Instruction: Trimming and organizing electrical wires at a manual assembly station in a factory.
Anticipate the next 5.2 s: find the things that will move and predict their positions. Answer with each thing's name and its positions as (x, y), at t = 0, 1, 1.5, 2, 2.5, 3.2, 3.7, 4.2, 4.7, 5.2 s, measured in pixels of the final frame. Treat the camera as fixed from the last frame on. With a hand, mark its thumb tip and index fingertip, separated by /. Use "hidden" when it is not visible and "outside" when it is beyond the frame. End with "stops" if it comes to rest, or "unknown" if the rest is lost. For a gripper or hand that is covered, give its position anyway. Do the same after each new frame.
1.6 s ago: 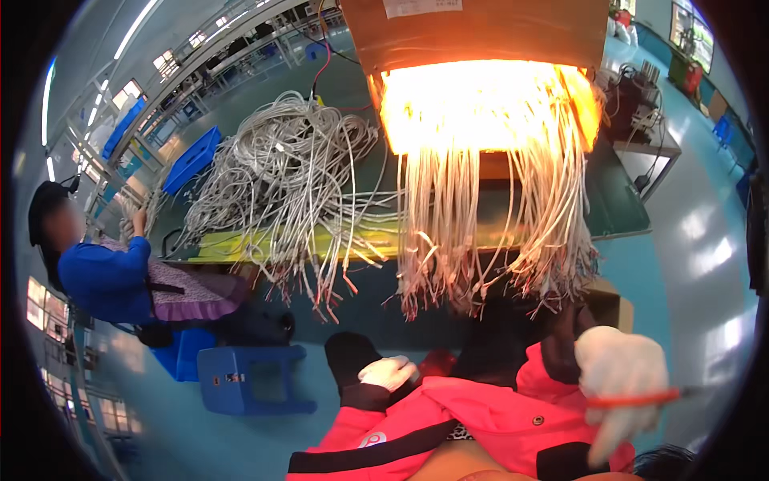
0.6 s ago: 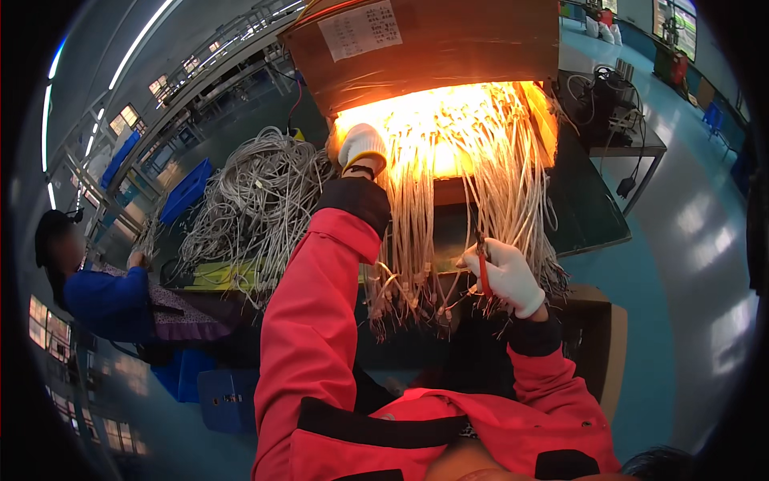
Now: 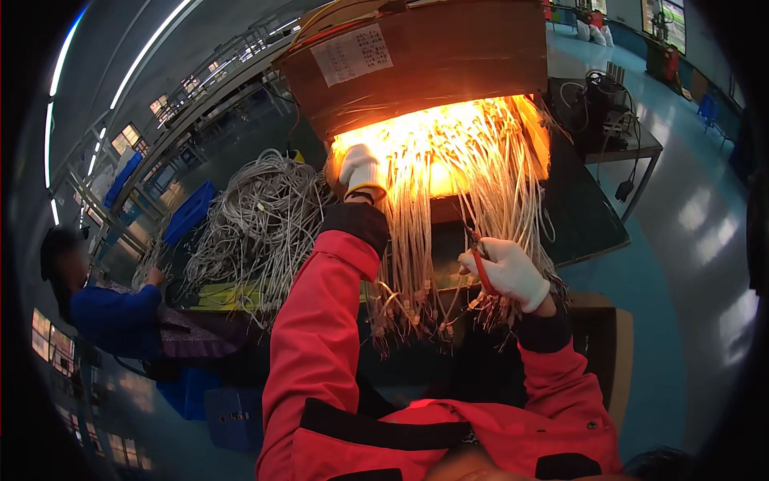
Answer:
red-handled scissors: (476, 247) (406, 148) (388, 172) (372, 169) (366, 252) (360, 380) (377, 415) (373, 416) (378, 420) (380, 419)
short white cable with connectors: hidden (366, 214) (348, 178) (175, 261) (360, 394) (377, 399) (322, 360) (338, 361) (343, 356) (354, 353)
left hand: (365, 161)/(359, 161) (369, 174)/(365, 166) (292, 150)/(292, 134) (85, 338)/(81, 318) (354, 404)/(350, 391) (349, 395)/(367, 393) (337, 377)/(354, 381) (338, 377)/(355, 388) (341, 384)/(367, 382) (352, 385)/(376, 384)
right hand: (463, 258)/(469, 267) (404, 162)/(416, 165) (387, 164)/(403, 161) (377, 166)/(389, 161) (363, 335)/(357, 328) (364, 381)/(364, 379) (381, 396)/(394, 433) (380, 399)/(390, 435) (385, 408)/(384, 437) (384, 411)/(370, 419)

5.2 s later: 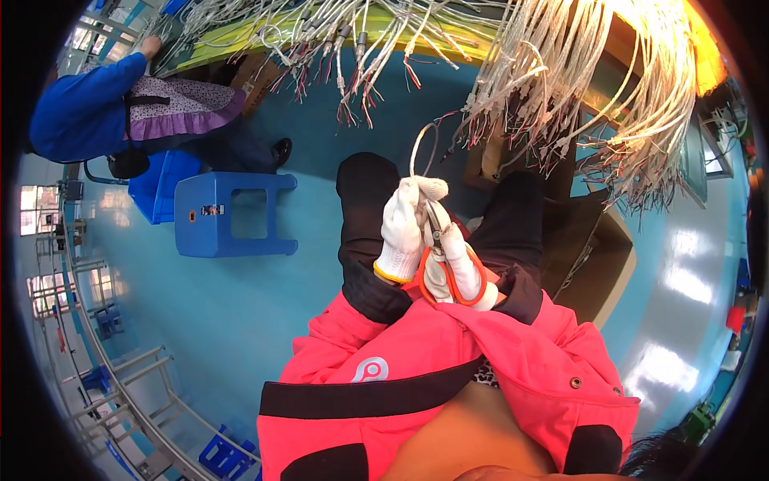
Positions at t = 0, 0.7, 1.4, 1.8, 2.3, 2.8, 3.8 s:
red-handled scissors: (437, 244) (441, 240) (446, 244) (447, 238) (440, 226) (436, 231) (452, 225)
short white cable with connectors: (421, 132) (429, 128) (446, 136) (440, 134) (403, 122) (406, 131) (413, 134)
left hand: (403, 180)/(436, 188) (407, 179)/(437, 180) (432, 198)/(455, 183) (445, 205)/(451, 177) (403, 173)/(437, 155) (402, 181)/(436, 165) (421, 193)/(437, 196)
right hand: (450, 233)/(418, 240) (464, 219)/(442, 279) (463, 234)/(434, 260) (460, 233)/(442, 267) (412, 253)/(444, 238) (411, 258)/(435, 230) (440, 223)/(447, 259)

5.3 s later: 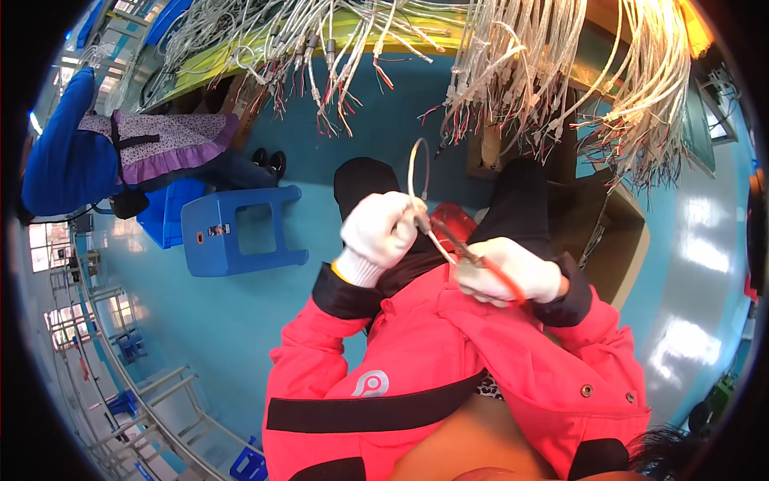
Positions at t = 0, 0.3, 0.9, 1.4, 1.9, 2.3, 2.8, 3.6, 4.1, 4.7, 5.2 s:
red-handled scissors: (469, 255) (427, 268) (437, 241) (447, 234) (456, 229) (473, 238) (459, 257) (481, 284) (463, 212) (483, 286) (499, 287)
short white cable with connectors: (413, 154) (452, 174) (346, 185) (408, 175) hidden hidden hidden hidden (445, 192) (432, 241) (444, 252)
left hand: (419, 210)/(422, 212) (423, 212)/(424, 227) (380, 224)/(404, 222) (411, 206)/(417, 212) (447, 252)/(455, 254) (462, 280)/(460, 281) (451, 262)/(458, 266) (436, 287)/(433, 281) (439, 229)/(432, 211) (443, 311)/(424, 316) (434, 307)/(412, 319)
right hand: (462, 275)/(476, 290) (429, 278)/(446, 272) (438, 256)/(450, 269) (460, 238)/(468, 240) (452, 254)/(469, 234) (472, 269)/(468, 261) (454, 270)/(472, 257) (473, 296)/(496, 290) (445, 227)/(446, 230) (467, 314)/(496, 303) (484, 316)/(507, 309)

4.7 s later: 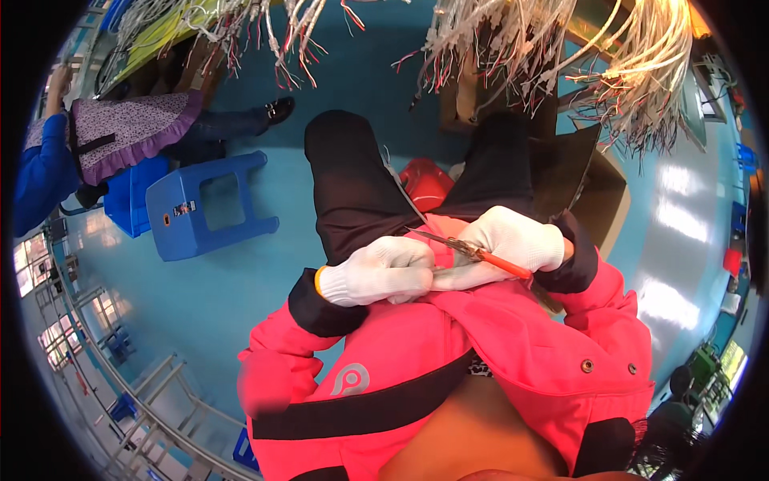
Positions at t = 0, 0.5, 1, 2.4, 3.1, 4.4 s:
red-handled scissors: (469, 249) (486, 250) (538, 202) (511, 231) (536, 229) (516, 150)
short white cable with connectors: (408, 201) (422, 213) (476, 218) (460, 195) (467, 195) (467, 137)
left hand: (427, 281)/(406, 286) (415, 275)/(392, 290) (331, 228)/(358, 234) (484, 243)/(470, 254) (443, 140)/(444, 158) (443, 156)/(458, 174)
right hand: (452, 281)/(484, 268) (471, 282)/(495, 274) (521, 224)/(529, 238) (493, 253)/(485, 249) (517, 244)/(521, 252) (493, 137)/(498, 155)

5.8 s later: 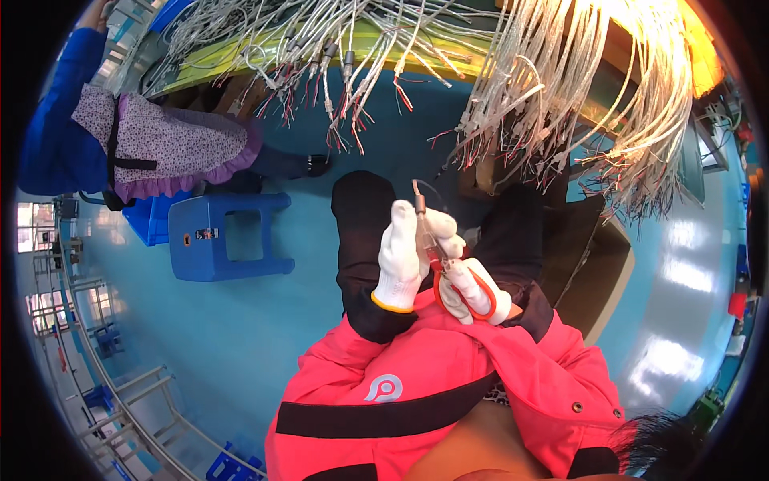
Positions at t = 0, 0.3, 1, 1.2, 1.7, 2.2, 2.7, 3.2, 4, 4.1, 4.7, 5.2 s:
red-handled scissors: (441, 262) (448, 260) (445, 266) (447, 267) (447, 269) (446, 269) (452, 273) (448, 266) (455, 266) (455, 266) (451, 267) (459, 268)
short white cable with connectors: (417, 184) (428, 178) (436, 178) (429, 180) (441, 180) (421, 181) (459, 186) (444, 184) (459, 185) (457, 183) (457, 183) (460, 190)
left hand: (399, 204)/(441, 225) (411, 198)/(448, 229) (402, 193)/(438, 235) (400, 193)/(437, 234) (396, 197)/(437, 233) (395, 198)/(439, 235) (417, 206)/(450, 246) (415, 201)/(454, 243) (425, 211)/(458, 243) (423, 208)/(458, 242) (422, 204)/(457, 244) (436, 211)/(462, 250)
right hand: (456, 258)/(459, 303) (466, 257)/(459, 307) (458, 257)/(458, 311) (462, 257)/(461, 311) (463, 260)/(463, 312) (462, 260)/(462, 311) (470, 264)/(450, 295) (464, 268)/(450, 298) (465, 272)/(458, 301) (464, 270)/(459, 299) (463, 278)/(454, 294) (473, 274)/(462, 299)

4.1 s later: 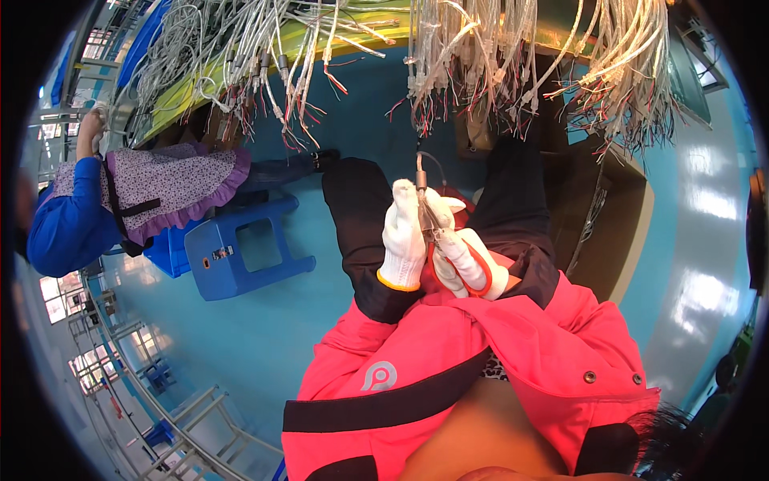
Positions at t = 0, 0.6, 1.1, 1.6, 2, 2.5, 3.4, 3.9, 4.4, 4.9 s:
short white cable with connectors: (423, 153) (421, 153) (427, 158) (421, 154) (417, 155) (423, 159) (427, 158) (427, 161) (406, 164) (397, 144)
left hand: (392, 187)/(439, 212) (387, 183)/(437, 215) (405, 187)/(447, 220) (392, 180)/(439, 217) (388, 180)/(438, 217) (392, 187)/(439, 219) (402, 193)/(441, 209) (404, 194)/(450, 213) (378, 184)/(425, 204) (379, 185)/(412, 180)
right hand: (447, 241)/(449, 272) (451, 249)/(445, 267) (459, 243)/(454, 271) (451, 236)/(451, 271) (451, 236)/(453, 279) (452, 238)/(457, 282) (457, 238)/(454, 275) (457, 242)/(453, 274) (439, 230)/(453, 272) (420, 254)/(437, 245)

